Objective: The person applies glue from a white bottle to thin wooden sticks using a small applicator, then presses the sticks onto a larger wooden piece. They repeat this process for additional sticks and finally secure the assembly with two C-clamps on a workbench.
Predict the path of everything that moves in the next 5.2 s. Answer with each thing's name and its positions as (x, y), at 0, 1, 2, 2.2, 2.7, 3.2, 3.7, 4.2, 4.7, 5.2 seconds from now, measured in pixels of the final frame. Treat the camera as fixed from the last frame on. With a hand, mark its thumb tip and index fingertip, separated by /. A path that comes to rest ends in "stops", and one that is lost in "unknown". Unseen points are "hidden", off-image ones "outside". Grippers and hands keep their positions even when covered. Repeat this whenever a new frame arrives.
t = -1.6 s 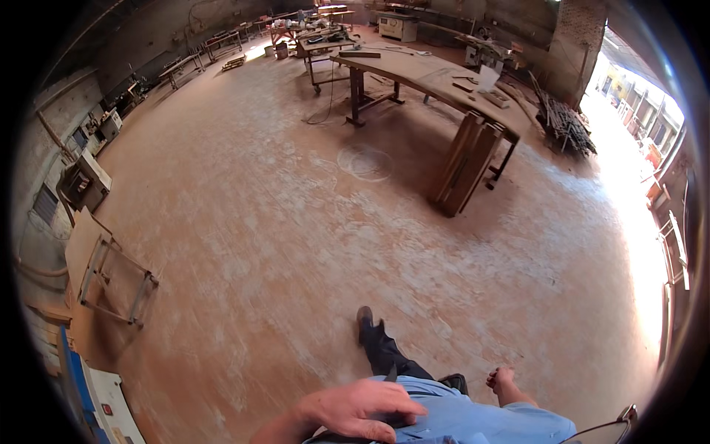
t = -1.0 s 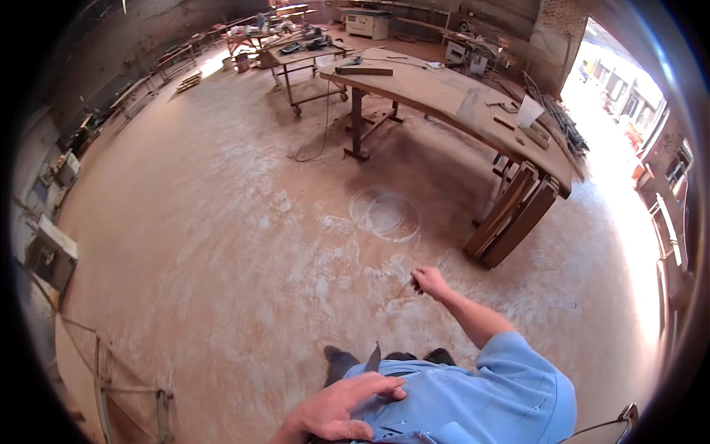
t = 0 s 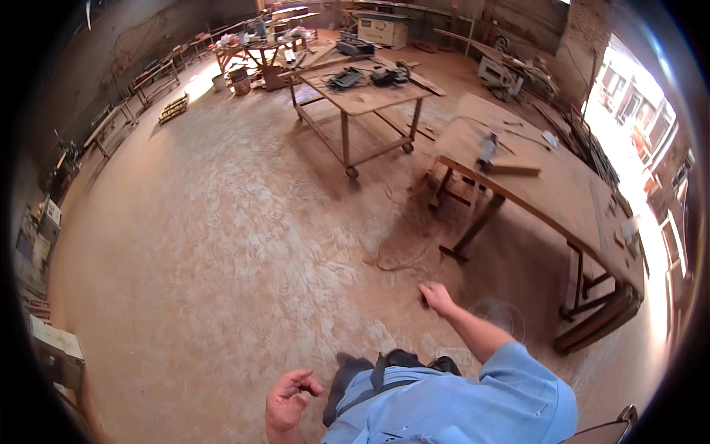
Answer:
white plastic glue bottle: hidden (247, 43) (247, 43) (247, 43) (247, 43) (247, 43) (247, 43) (248, 43) (242, 40) (233, 45)
thin wooden applicator stick: hidden hidden hidden hidden (231, 79) (234, 58) hidden hidden hidden (234, 42)
left hand: (304, 400)/(310, 371) (196, 210)/(198, 214) (184, 133)/(184, 134) (182, 117)/(183, 119) (192, 108)/(192, 110) (197, 83)/(197, 85) (212, 67)/(212, 69) (227, 52)/(228, 50) (230, 54)/(232, 53) (223, 52)/(224, 52)
right hand: (421, 289)/(422, 301) (276, 137)/(274, 141) (240, 91)/(241, 94) (240, 95)/(239, 97) (234, 75)/(235, 77) (237, 56)/(238, 57) (241, 39)/(244, 39) (248, 39)/(254, 38) (242, 37)/(245, 36) (232, 42)/(235, 42)

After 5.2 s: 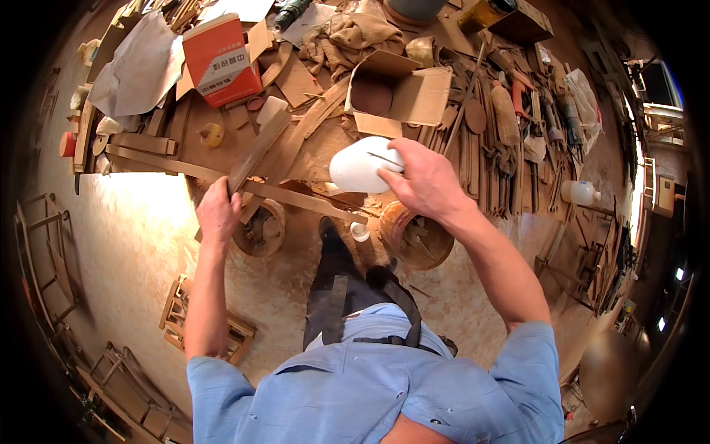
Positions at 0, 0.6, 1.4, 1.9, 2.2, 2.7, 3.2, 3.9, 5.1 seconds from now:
white plastic glue bottle: (362, 165) (334, 156) (331, 155) (335, 154) (341, 153) (344, 151) (343, 154) stops
thin wooden applicator stick: (387, 160) (354, 156) (362, 139) (367, 139) (365, 141) (361, 144) (392, 149) (440, 158) (436, 161)
long wooden strips: (246, 166) (274, 163) (269, 169) stops
left hand: (235, 193)/(227, 180) (274, 180)/(260, 170) (374, 161)/(347, 122) (373, 161)/(352, 123) (372, 163)/(351, 125) (369, 164)/(349, 125) (368, 163)/(348, 125) (362, 164)/(344, 123) (362, 166)/(342, 125)
right hand: (384, 170)/(394, 150) (337, 163)/(357, 143) (346, 144)/(367, 129) (359, 147)/(363, 126) (373, 156)/(360, 132) (367, 151)/(360, 124) (355, 157)/(357, 136) (356, 167)/(351, 139) (353, 157)/(349, 142)

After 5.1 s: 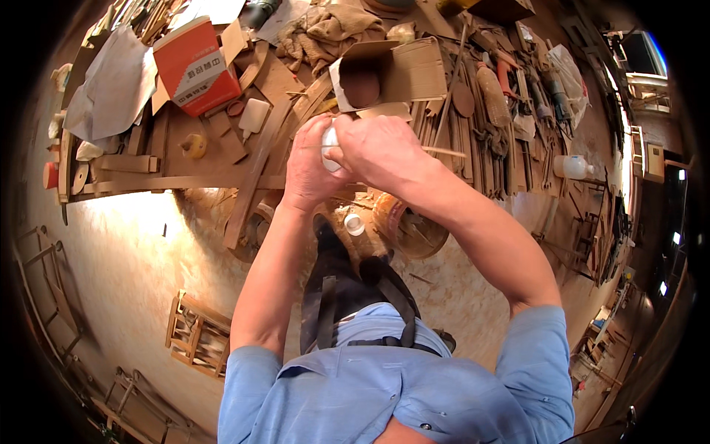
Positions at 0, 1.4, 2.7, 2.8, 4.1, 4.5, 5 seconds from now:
thin wooden applicator stick: (435, 150) (469, 181) (376, 132) (368, 133) (350, 130) stops
long wooden strips: (256, 172) (261, 217) (283, 220) (282, 220) (272, 251) (279, 252) (285, 253)
left hand: (356, 162)/(331, 120) (260, 234)/(264, 226) (277, 245)/(281, 230) (276, 244)/(280, 229) (272, 270)/(275, 257) (278, 268)/(279, 257) (285, 269)/(286, 257)
right hand: (347, 153)/(342, 138) (505, 156)/(491, 172) (384, 128)/(385, 119) (373, 129)/(376, 120) (361, 130)/(361, 127) (357, 126)/(364, 125) (355, 135)/(355, 130)

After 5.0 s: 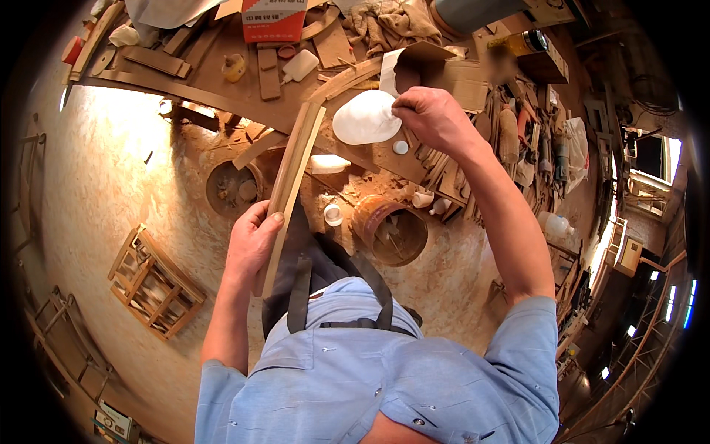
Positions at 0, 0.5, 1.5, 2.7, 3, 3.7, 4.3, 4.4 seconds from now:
thin wooden applicator stick: (396, 110) (397, 105) (450, 104) (442, 134) (420, 156) (421, 166) (425, 199) (427, 201)
long wooden strips: (286, 198) (287, 201) (288, 200) (311, 218) (315, 219) (319, 221) (324, 228) (325, 229)
left hand: (280, 214)/(283, 204) (277, 218)/(285, 209) (281, 219)/(285, 208) (306, 216)/(309, 195) (312, 221)/(311, 200) (318, 226)/(316, 207) (321, 235)/(319, 214) (321, 237)/(319, 216)
right hand: (398, 111)/(398, 108) (402, 101)/(401, 100) (499, 88)/(490, 79) (528, 142)/(518, 139) (493, 149)/(481, 148) (486, 158)/(472, 156) (420, 197)/(414, 192) (420, 199)/(411, 193)

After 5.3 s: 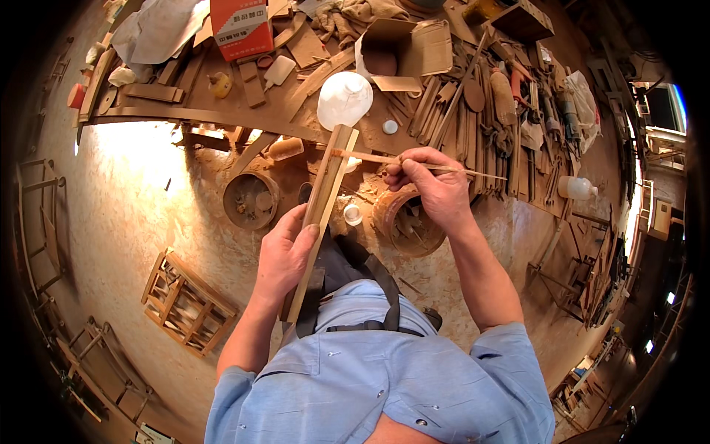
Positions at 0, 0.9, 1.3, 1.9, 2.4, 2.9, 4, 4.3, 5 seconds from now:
thin wooden applicator stick: (413, 164) (410, 180) (396, 201) (416, 78) (390, 61) (384, 68) (369, 74) (373, 72) (368, 77)
long wooden strips: (318, 218) (317, 216) (314, 212) (299, 200) (294, 190) (293, 184) (288, 160) (286, 149) (286, 143)
left hand: (312, 227)/(309, 206) (317, 225)/(312, 203) (318, 225)/(309, 197) (306, 220)/(295, 185) (298, 206)/(289, 177) (297, 194)/(282, 170) (284, 159)/(284, 147) (280, 153)/(278, 133) (282, 162)/(282, 132)
right hand: (403, 164)/(394, 162) (397, 180)/(388, 180) (389, 202)/(380, 199) (412, 72)/(408, 79) (368, 72)/(367, 75) (367, 67)/(365, 74) (360, 73)/(363, 77) (360, 77)/(363, 75) (359, 82)/(361, 80)

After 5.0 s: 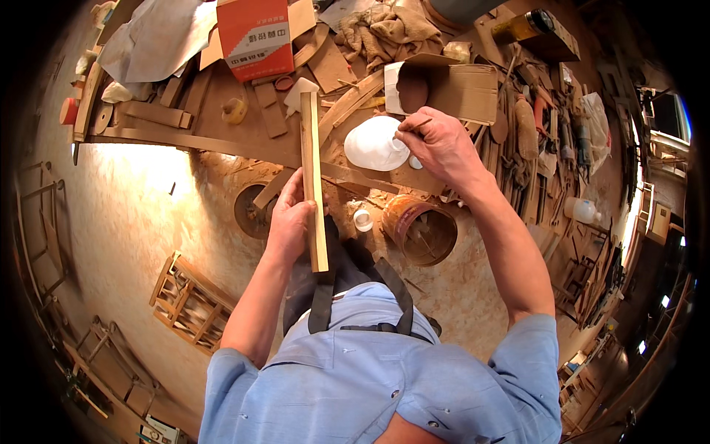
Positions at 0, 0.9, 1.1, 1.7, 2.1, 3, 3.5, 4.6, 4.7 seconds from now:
thin wooden applicator stick: (410, 131) (415, 136) (415, 135) (417, 137) (417, 137) (419, 134) (421, 141) (410, 136) (406, 137)
long wooden strips: (313, 180) (323, 132) stops
left hand: (312, 207)/(308, 169) (325, 135)/(311, 120) (311, 105)/(307, 108) (317, 92)/(311, 98) (319, 93)/(314, 94) (319, 90)/(315, 88) stops

